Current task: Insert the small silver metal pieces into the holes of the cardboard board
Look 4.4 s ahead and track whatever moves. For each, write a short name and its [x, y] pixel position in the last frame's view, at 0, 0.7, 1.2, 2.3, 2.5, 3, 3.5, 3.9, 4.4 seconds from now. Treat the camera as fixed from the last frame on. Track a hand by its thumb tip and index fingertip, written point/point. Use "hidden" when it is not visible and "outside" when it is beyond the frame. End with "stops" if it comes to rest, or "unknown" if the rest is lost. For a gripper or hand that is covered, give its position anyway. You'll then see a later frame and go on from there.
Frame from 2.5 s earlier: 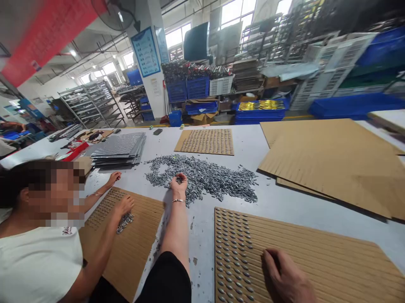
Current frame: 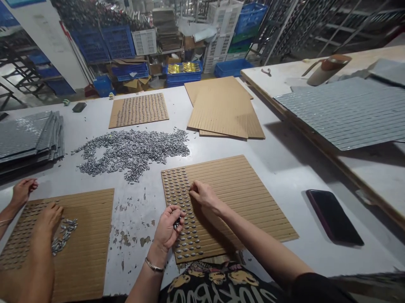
handful of small silver metal pieces: [177, 223] [178, 222] [178, 214] [185, 223] [189, 229] [181, 227] [179, 224] stops
left hand: [180, 210]/[179, 210] [181, 210]/[180, 208] [190, 211]/[185, 210] [180, 206]/[190, 210] [188, 211]/[196, 213] [181, 211]/[185, 211] [179, 209]/[184, 210] [180, 208]/[183, 209] [174, 206]/[185, 208]
right hand: [192, 191]/[192, 191] [193, 191]/[191, 190] [189, 209]/[191, 213] [187, 213]/[181, 212] [191, 218]/[190, 222] [194, 197]/[196, 203] [194, 196]/[194, 198] [192, 195]/[192, 197] [188, 207]/[185, 208]

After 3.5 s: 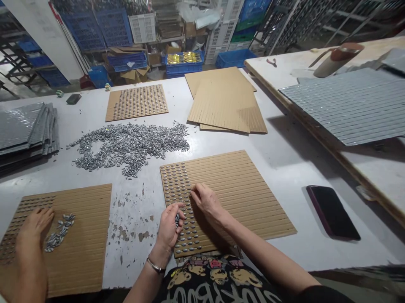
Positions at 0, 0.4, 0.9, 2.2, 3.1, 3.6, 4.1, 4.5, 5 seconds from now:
handful of small silver metal pieces: [177, 220] [178, 218] [179, 220] [182, 224] [189, 229] [190, 228] [191, 232] [179, 225] [179, 228]
left hand: [178, 204]/[182, 205] [178, 204]/[182, 204] [172, 202]/[184, 203] [183, 209]/[186, 213] [191, 212]/[196, 222] [192, 214]/[195, 219] [194, 218]/[198, 222] [178, 213]/[179, 217] [182, 215]/[184, 212]
right hand: [192, 191]/[192, 193] [190, 190]/[191, 192] [187, 203]/[183, 204] [199, 201]/[199, 206] [196, 223]/[193, 224] [200, 218]/[197, 220] [205, 209]/[204, 214] [197, 203]/[196, 206] [195, 202]/[194, 206]

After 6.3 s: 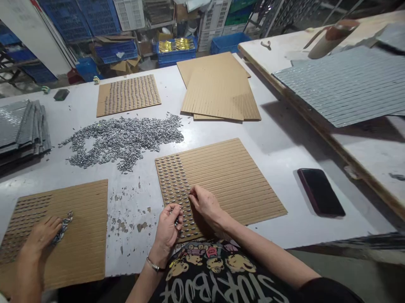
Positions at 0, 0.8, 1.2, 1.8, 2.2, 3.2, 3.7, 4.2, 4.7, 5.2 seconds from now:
handful of small silver metal pieces: [177, 221] [178, 220] [177, 222] [186, 229] [184, 230] [154, 235] [155, 233] [171, 227] [181, 232] [173, 227]
left hand: [179, 207]/[179, 209] [179, 208]/[181, 207] [179, 207]/[181, 209] [190, 213]/[190, 216] [190, 214]/[192, 220] [157, 221]/[156, 217] [157, 221]/[155, 216] [173, 214]/[173, 212] [187, 218]/[184, 218] [174, 214]/[174, 212]
right hand: [192, 195]/[192, 195] [195, 197]/[195, 200] [195, 198]/[195, 201] [194, 215]/[192, 216] [200, 210]/[200, 213] [185, 226]/[187, 228] [188, 224]/[189, 227] [196, 204]/[197, 207] [194, 216]/[193, 217] [199, 207]/[199, 211]

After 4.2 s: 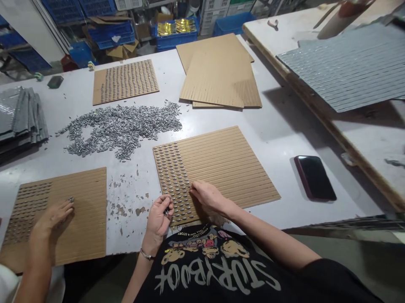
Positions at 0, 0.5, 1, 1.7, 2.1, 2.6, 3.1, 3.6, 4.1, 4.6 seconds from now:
handful of small silver metal pieces: [167, 210] [176, 214] [169, 210] [182, 221] [171, 212] [170, 213] [170, 212] [176, 214] [174, 214] [171, 213]
left hand: [169, 199]/[169, 197] [182, 201]/[180, 202] [170, 198]/[170, 197] [189, 209]/[187, 209] [174, 202]/[175, 200] [172, 202]/[174, 201] [173, 201]/[174, 200] [179, 202]/[180, 202] [176, 202]/[178, 202] [174, 200]/[175, 201]
right hand: [192, 190]/[193, 192] [189, 200]/[188, 201] [194, 193]/[194, 196] [193, 210]/[192, 211] [195, 197]/[194, 199] [196, 193]/[196, 195] [191, 193]/[193, 195] [192, 191]/[194, 190] [193, 195]/[193, 196] [205, 193]/[201, 193]

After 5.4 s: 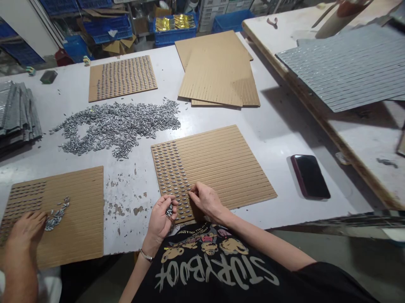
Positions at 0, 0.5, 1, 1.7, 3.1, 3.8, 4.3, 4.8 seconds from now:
handful of small silver metal pieces: [170, 210] [170, 211] [170, 209] [190, 226] [180, 233] [182, 236] [183, 235] [178, 235]
left hand: [172, 198]/[173, 198] [172, 198]/[173, 198] [172, 198]/[173, 198] [194, 211]/[195, 216] [182, 217]/[181, 218] [187, 221]/[184, 220] [185, 221]/[186, 218] [182, 220]/[182, 219]
right hand: [192, 192]/[193, 193] [189, 183]/[190, 186] [187, 184]/[189, 185] [198, 215]/[196, 218] [194, 201]/[193, 203] [196, 219]/[193, 217] [203, 207]/[200, 206] [195, 203]/[194, 206]

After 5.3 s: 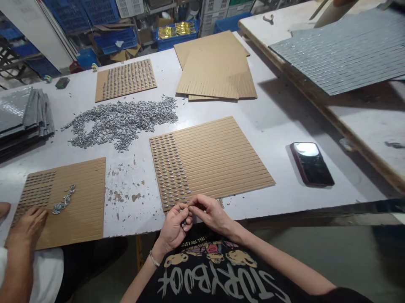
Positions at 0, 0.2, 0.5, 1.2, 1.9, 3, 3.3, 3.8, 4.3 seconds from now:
handful of small silver metal pieces: [184, 222] [178, 218] [170, 215] [179, 221] [184, 223] [169, 221] [179, 221] [174, 181] [157, 157]
left hand: [187, 208]/[187, 209] [180, 206]/[183, 204] [170, 202]/[172, 205] [179, 204]/[181, 208] [195, 224]/[192, 221] [173, 203]/[173, 205] [181, 203]/[181, 209] [175, 169]/[178, 171] [155, 146]/[158, 152]
right hand: [191, 207]/[191, 209] [198, 198]/[198, 200] [192, 195]/[192, 197] [189, 211]/[187, 211] [199, 227]/[197, 228] [194, 199]/[194, 194] [187, 208]/[185, 209] [185, 157]/[187, 162] [178, 129]/[178, 132]

